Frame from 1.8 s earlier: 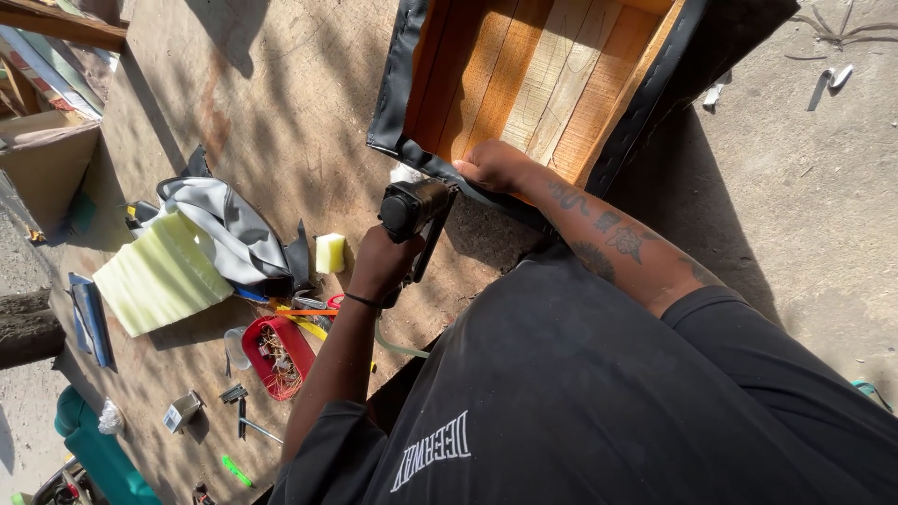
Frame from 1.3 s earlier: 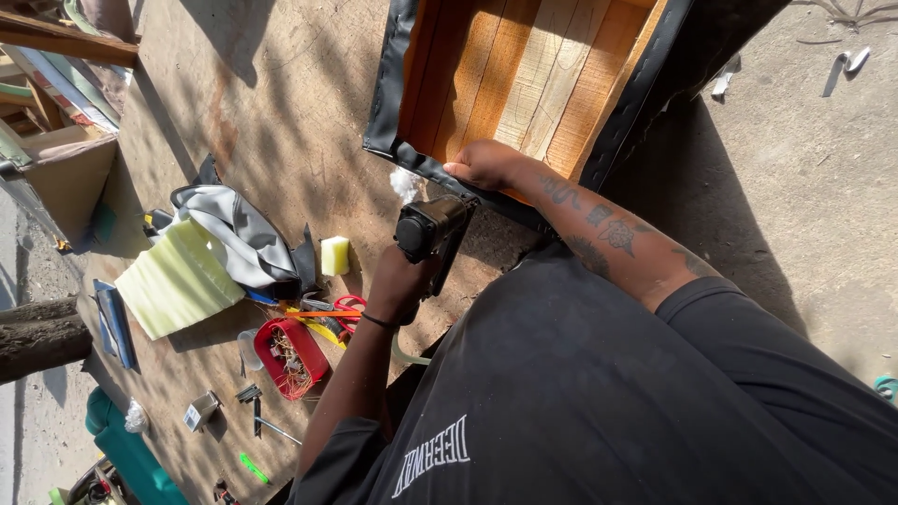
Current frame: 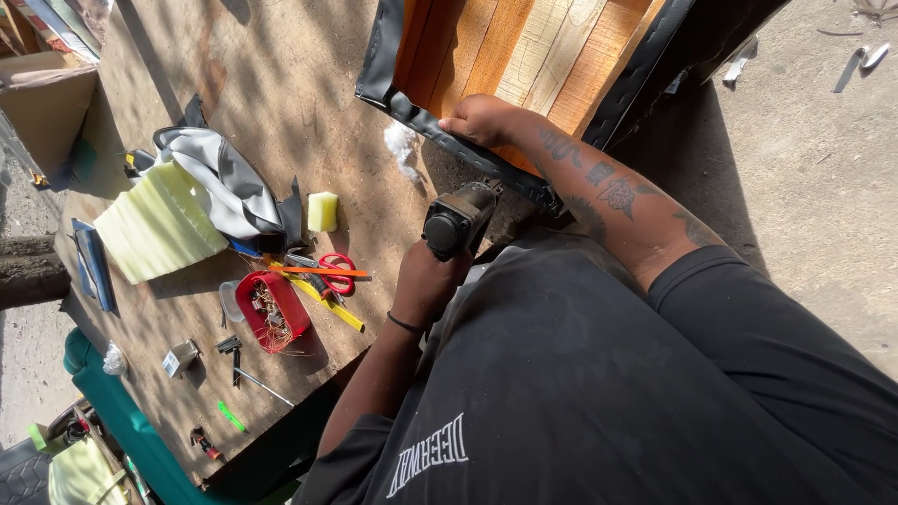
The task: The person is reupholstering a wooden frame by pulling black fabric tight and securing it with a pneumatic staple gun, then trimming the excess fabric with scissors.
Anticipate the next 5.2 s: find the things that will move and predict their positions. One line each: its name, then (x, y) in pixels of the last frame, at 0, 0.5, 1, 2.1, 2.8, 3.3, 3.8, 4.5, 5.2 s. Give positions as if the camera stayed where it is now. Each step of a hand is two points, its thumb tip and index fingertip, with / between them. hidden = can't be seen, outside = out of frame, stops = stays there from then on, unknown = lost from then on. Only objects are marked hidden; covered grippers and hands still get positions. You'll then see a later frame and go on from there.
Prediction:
wooden frame with black upholstery: (522, 63) (523, 51) (524, 22) outside outside outside outside outside outside
pneumatic staple gun: (460, 222) (428, 239) (348, 277) stops
red-handled scissors: (326, 274) (326, 274) (326, 274) (326, 274) (225, 271) (402, 231) (727, 225) (749, 225) (719, 242)
left hand: (462, 247)/(462, 270) (434, 261)/(433, 273) (376, 300)/(360, 270) (312, 249)/(281, 242) (220, 267)/(212, 270) (331, 194)/(328, 186) (710, 29)/outside outside outside
right hand: (440, 122)/(455, 141) (439, 124)/(457, 140) (465, 57)/(480, 76) (438, 105)/(442, 106) (456, 206)/(464, 201) (461, 218)/(450, 192) (696, 232)/(715, 189) (705, 234)/(752, 205) (683, 246)/(726, 221)

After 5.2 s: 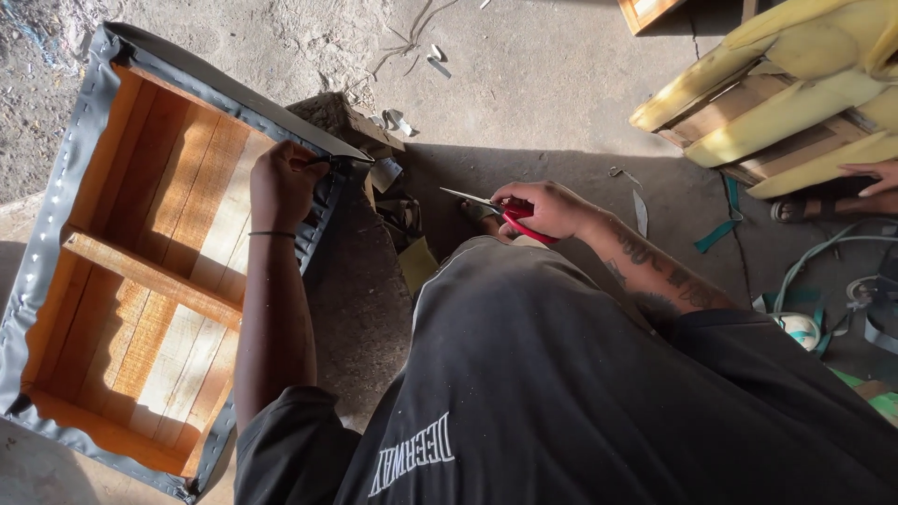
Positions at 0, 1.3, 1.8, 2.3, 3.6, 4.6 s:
wooden frame with black upholstery: (161, 267) (175, 294) (179, 290) (187, 285) (188, 287) (184, 292)
red-handled scissors: (505, 210) (384, 123) (358, 126) (351, 126) (356, 144) (372, 145)
left hand: (323, 166)/(315, 159) (317, 171)/(323, 170) (307, 176)/(324, 176) (299, 170)/(314, 164) (292, 151)/(297, 156) (278, 179)/(285, 182)
right hand: (499, 234)/(492, 199) (406, 144)/(380, 109) (362, 122)/(337, 120) (372, 136)/(335, 119) (361, 149)/(352, 133) (335, 128)/(374, 157)

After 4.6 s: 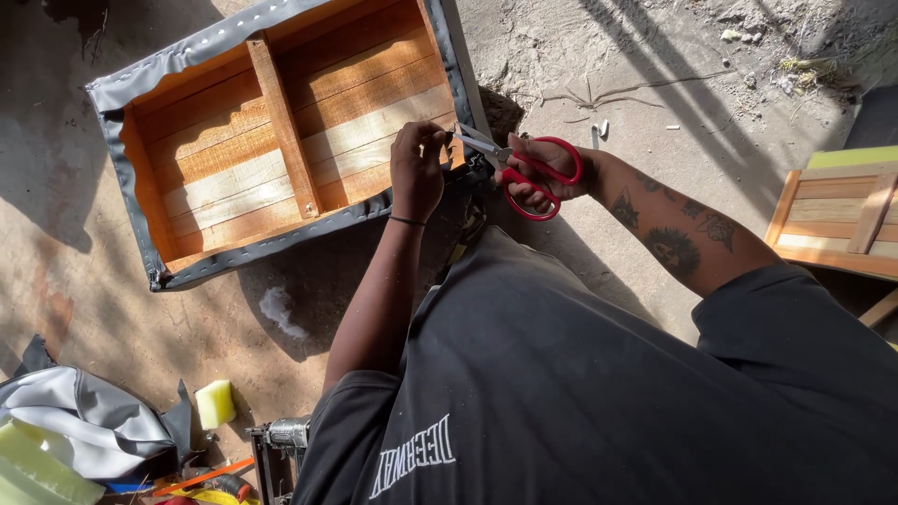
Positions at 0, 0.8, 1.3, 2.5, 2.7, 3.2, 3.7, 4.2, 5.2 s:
wooden frame with black upholstery: (288, 133) (291, 132) (291, 127) (293, 137) (293, 140) (296, 149) (293, 148) (294, 149) (272, 166)
red-handled scissors: (519, 166) (553, 145) (541, 129) (497, 132) (494, 131) (493, 155) (483, 165) (474, 169) (372, 193)
left hand: (439, 130)/(442, 137) (460, 126)/(458, 131) (468, 135)/(464, 136) (457, 170)/(455, 172) (461, 168)/(457, 168) (457, 171)/(454, 176) (449, 152)/(448, 156) (450, 155)/(450, 155) (352, 188)/(339, 184)
right hand: (509, 132)/(514, 176) (531, 159)/(532, 127) (542, 151)/(531, 115) (518, 142)/(472, 132) (519, 147)/(468, 138) (503, 177)/(465, 156) (483, 188)/(462, 156) (473, 185)/(475, 162) (391, 237)/(390, 199)

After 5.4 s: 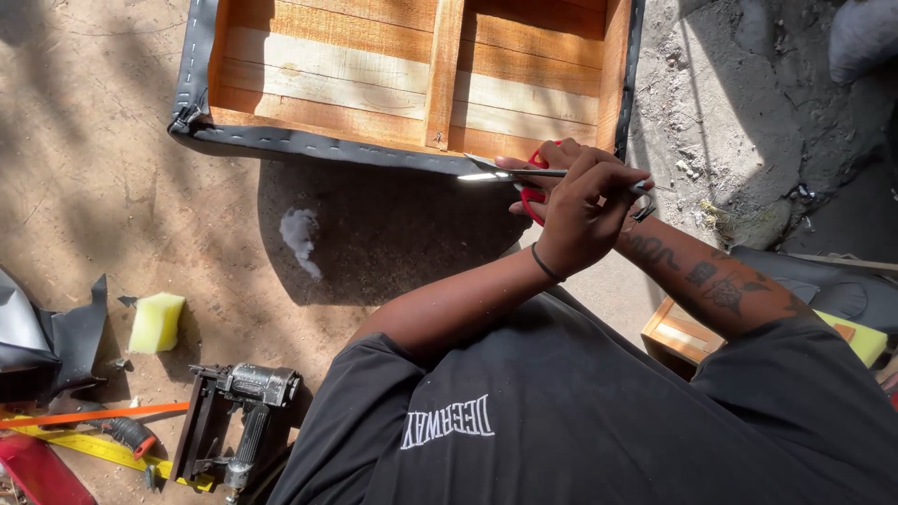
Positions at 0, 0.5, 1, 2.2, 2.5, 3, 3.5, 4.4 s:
wooden frame with black upholstery: (421, 77) (413, 75) (425, 83) (505, 133) (476, 202) (433, 227) (433, 210) (460, 193)
red-handled scissors: (519, 180) (506, 180) (522, 169) (645, 214) (621, 219) (559, 382) (559, 383) (535, 337)
trimmed strip of black fabric: (624, 188) (598, 204) (534, 254) hidden hidden hidden hidden hidden
left hand: (638, 176)/(646, 168) (618, 203)/(628, 193) (508, 264)/(516, 261) (357, 291)/(340, 270) (473, 352)/(442, 318) (480, 339)/(490, 321) (494, 318)/(500, 313) (503, 296)/(503, 299)
right hand: (505, 216)/(528, 176) (497, 200)/(491, 159) (515, 187)/(506, 146) (654, 203)/(653, 191) (630, 217)/(621, 196) (552, 389)/(546, 361) (539, 397)/(564, 376) (539, 345)/(551, 331)

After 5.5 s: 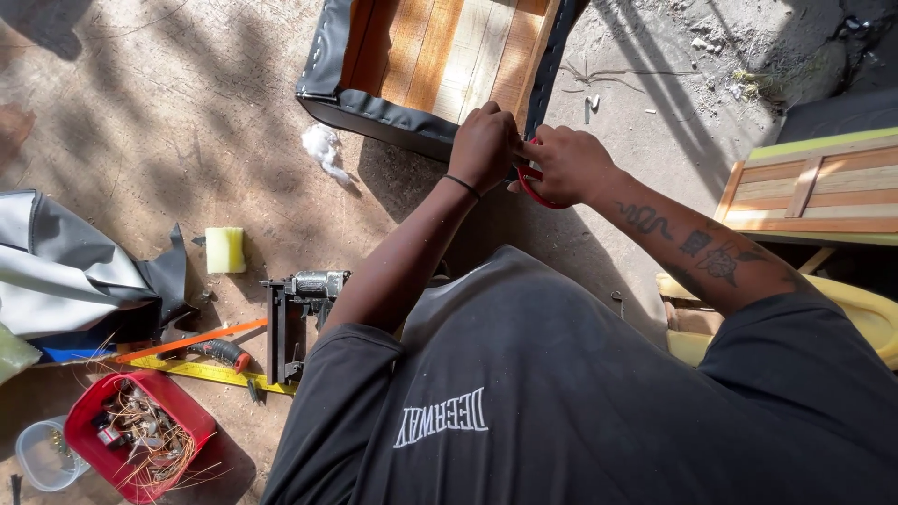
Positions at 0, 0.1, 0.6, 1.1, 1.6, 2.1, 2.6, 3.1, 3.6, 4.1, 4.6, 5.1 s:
wooden frame with black upholstery: (442, 70) (443, 70) (444, 71) (448, 60) (438, 58) (432, 53) (435, 52) (477, 60) (524, 5) outside outside outside
red-handled scissors: (528, 174) (529, 179) (426, 142) (393, 128) (386, 119) (389, 124) (504, 149) (626, 125) (705, 94) (638, 170) (601, 172) (576, 179)
trimmed strip of black fabric: hidden hidden (486, 137) (499, 141) (500, 140) (510, 166) (380, 137) stops
left hand: (518, 141)/(511, 140) (528, 143)/(516, 140) (543, 141)/(537, 149) (568, 153)/(565, 159) (517, 147)/(515, 137) (493, 190)/(507, 178) outside/(232, 5) (411, 137)/(381, 138) (502, 87)/(494, 111) (556, 156)/(579, 93) (554, 138)/(553, 146) (545, 145)/(545, 151)
right hand: (515, 184)/(511, 146) (520, 180)/(519, 153) (415, 167)/(411, 118) (383, 147)/(372, 102) (381, 136)/(357, 91) (383, 145)/(361, 97) (487, 187)/(506, 106) (616, 152)/(655, 87) (681, 96)/(713, 69) (630, 186)/(634, 152) (589, 191)/(594, 152) (570, 192)/(568, 156)

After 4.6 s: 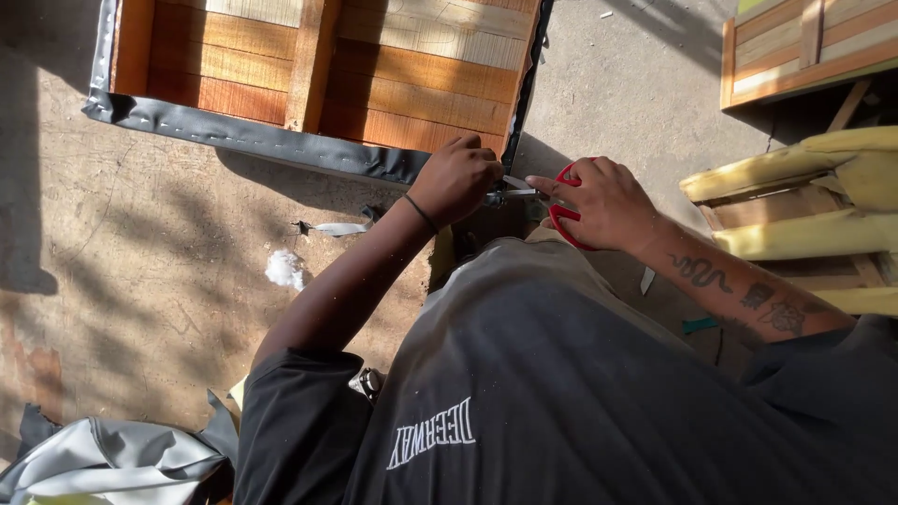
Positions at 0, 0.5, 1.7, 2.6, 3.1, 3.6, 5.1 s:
wooden frame with black upholstery: (320, 77) (305, 77) (293, 89) (280, 95) (258, 107) (259, 101) (192, 130)
red-handled scissors: (547, 196) (525, 212) (515, 209) (437, 181) (503, 226) (425, 192) (329, 165)
trimmed strip of black fabric: hidden hidden hidden (479, 157) (439, 154) (418, 169) (240, 168)
left hand: (488, 176)/(490, 184) (481, 188)/(484, 196) (495, 181)/(494, 176) (489, 166)/(492, 165) (448, 157)/(444, 152) (469, 165)/(463, 157) (302, 183)/(278, 182)
right hand: (544, 221)/(532, 179) (525, 229)/(508, 191) (513, 218)/(507, 195) (491, 215)/(505, 203) (504, 204)/(503, 198) (453, 208)/(453, 177) (359, 190)/(333, 145)

